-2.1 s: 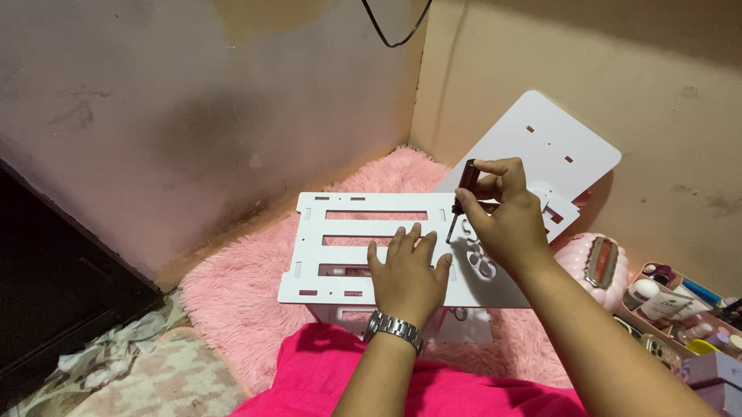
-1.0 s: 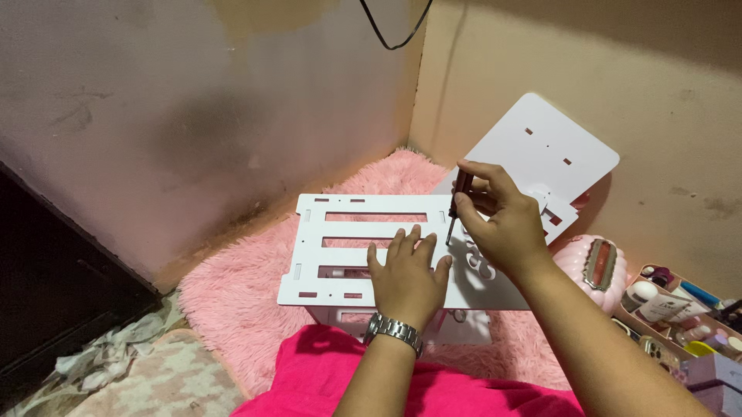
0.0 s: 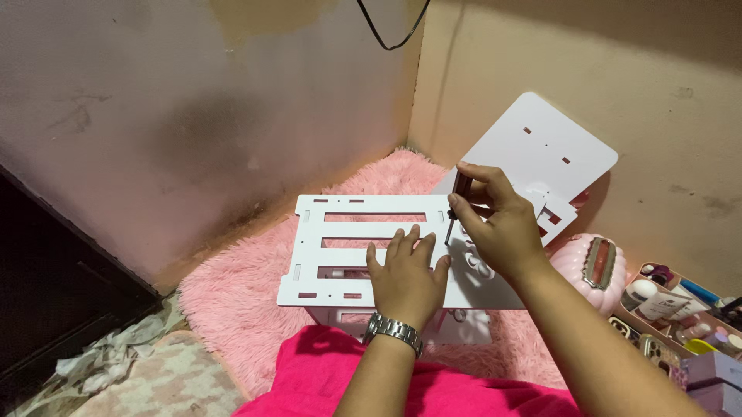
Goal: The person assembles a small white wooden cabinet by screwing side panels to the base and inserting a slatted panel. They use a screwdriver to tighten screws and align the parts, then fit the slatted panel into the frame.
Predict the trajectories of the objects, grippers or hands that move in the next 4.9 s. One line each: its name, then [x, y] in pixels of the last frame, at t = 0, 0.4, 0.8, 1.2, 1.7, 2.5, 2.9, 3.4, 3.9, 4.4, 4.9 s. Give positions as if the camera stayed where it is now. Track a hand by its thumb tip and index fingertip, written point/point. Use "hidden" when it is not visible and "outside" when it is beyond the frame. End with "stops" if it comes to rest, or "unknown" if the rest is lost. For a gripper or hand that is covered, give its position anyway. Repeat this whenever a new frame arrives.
right hand: [455, 200]/[463, 171] [463, 204]/[471, 163] [461, 202]/[472, 163] [459, 199]/[476, 164] [459, 206]/[470, 165] [459, 206]/[474, 164] [456, 205]/[476, 166] [458, 209]/[469, 167] [460, 207]/[472, 168] [459, 207]/[478, 166] [457, 207]/[481, 168]

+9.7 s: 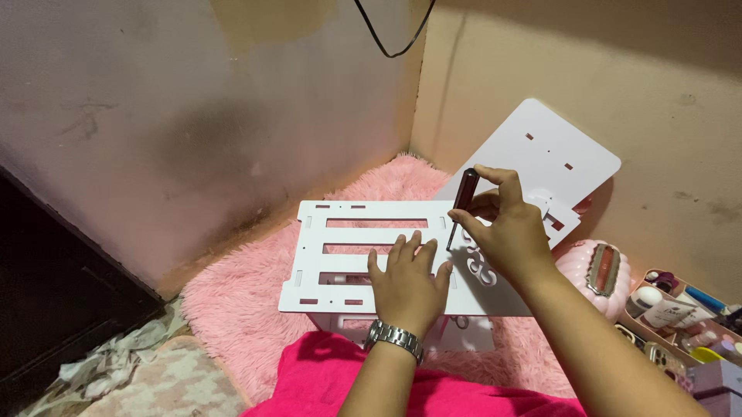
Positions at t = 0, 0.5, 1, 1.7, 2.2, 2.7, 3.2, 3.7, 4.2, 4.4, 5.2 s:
right hand: [454, 214]/[482, 174] [459, 206]/[483, 176] [458, 211]/[466, 172] [458, 209]/[477, 175] [457, 216]/[471, 173] [461, 214]/[477, 172] [457, 213]/[481, 173] [455, 214]/[480, 175] [461, 211]/[480, 175] [461, 211]/[480, 173] [454, 210]/[486, 176]

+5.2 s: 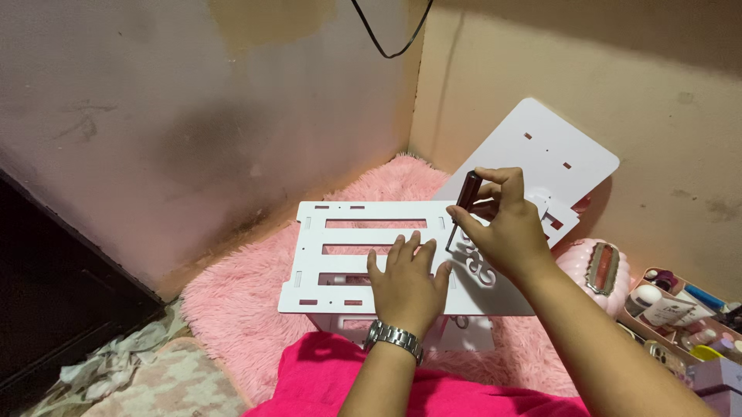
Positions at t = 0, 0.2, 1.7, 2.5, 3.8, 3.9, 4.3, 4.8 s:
screwdriver with dark red handle: [463, 207] [462, 207] [461, 206] [465, 207] [576, 214] [588, 216] [622, 242] [611, 289]
left hand: [448, 267]/[431, 244] [448, 267]/[431, 242] [448, 267]/[432, 244] [448, 269]/[432, 243] [532, 233]/[515, 215] [557, 234]/[540, 217] [595, 247]/[590, 244] [558, 273]/[567, 291]
right hand: [453, 210]/[485, 175] [456, 215]/[485, 176] [453, 212]/[483, 178] [461, 212]/[487, 178] [547, 214]/[578, 192] [559, 218]/[588, 194] [594, 243]/[614, 218] [586, 288]/[609, 271]

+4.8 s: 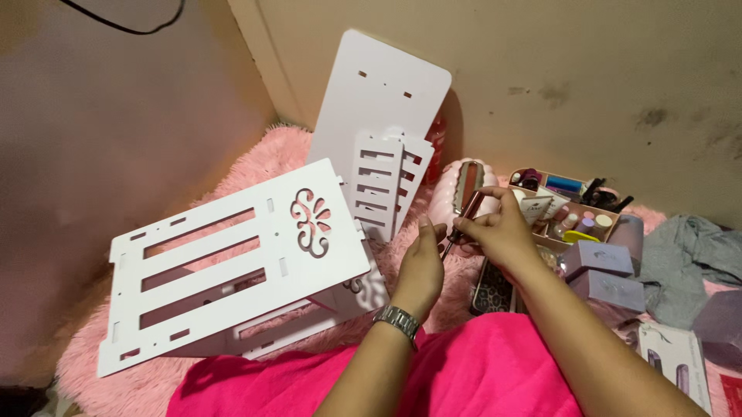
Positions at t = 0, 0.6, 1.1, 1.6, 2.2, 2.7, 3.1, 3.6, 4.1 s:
screwdriver with dark red handle: [461, 222] [454, 250] [444, 254] hidden hidden [420, 327] stops
partly assembled white cabinet: [246, 278] [246, 278] [246, 278] [246, 278] [246, 278] [246, 278] [266, 277] [256, 276] [244, 275]
left hand: [421, 219]/[446, 229] [423, 237]/[458, 257] [416, 248]/[442, 269] [409, 243]/[431, 258] [433, 236]/[417, 218] [404, 254]/[388, 212] [381, 286]/[337, 220] [356, 300]/[317, 233] [339, 290]/[307, 236]
right hand: [460, 221]/[480, 195] [443, 251]/[460, 227] [439, 259]/[449, 243] [441, 253]/[442, 249] [415, 244]/[404, 242] [393, 249]/[383, 246] [390, 225]/[378, 229] [350, 240]/[363, 202] [337, 239]/[347, 199]

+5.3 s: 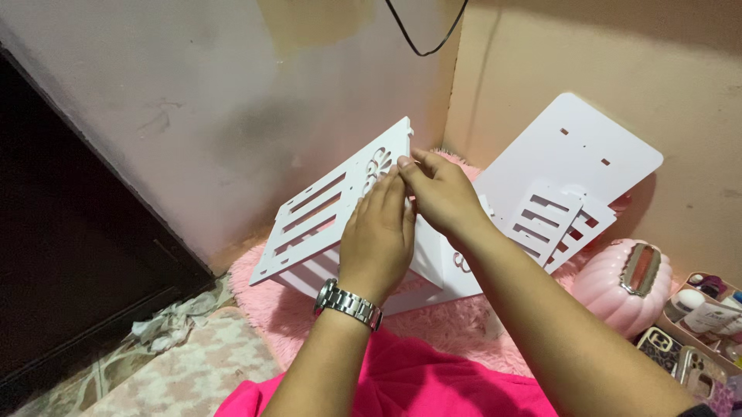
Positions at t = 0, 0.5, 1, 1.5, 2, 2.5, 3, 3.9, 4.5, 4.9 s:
partly assembled white cabinet: [362, 237] [365, 241] [357, 238] [354, 236] [381, 230] [401, 231] [412, 239] [411, 244] [415, 242] [419, 240]
left hand: [411, 204]/[400, 173] [364, 186]/[352, 161] [317, 181]/[305, 157] [301, 177]/[292, 155] [317, 179]/[310, 161] [336, 179]/[324, 159] [343, 193]/[332, 177] [342, 215]/[333, 203] [353, 213]/[335, 195] [391, 205]/[369, 175]
right hand: [404, 161]/[409, 154] [429, 192]/[446, 175] [428, 223]/[457, 203] [438, 215]/[443, 195] [463, 190]/[467, 169] [485, 183]/[488, 162] [494, 185]/[501, 163] [487, 197]/[510, 180] [489, 207]/[510, 188] [534, 207]/[516, 208]

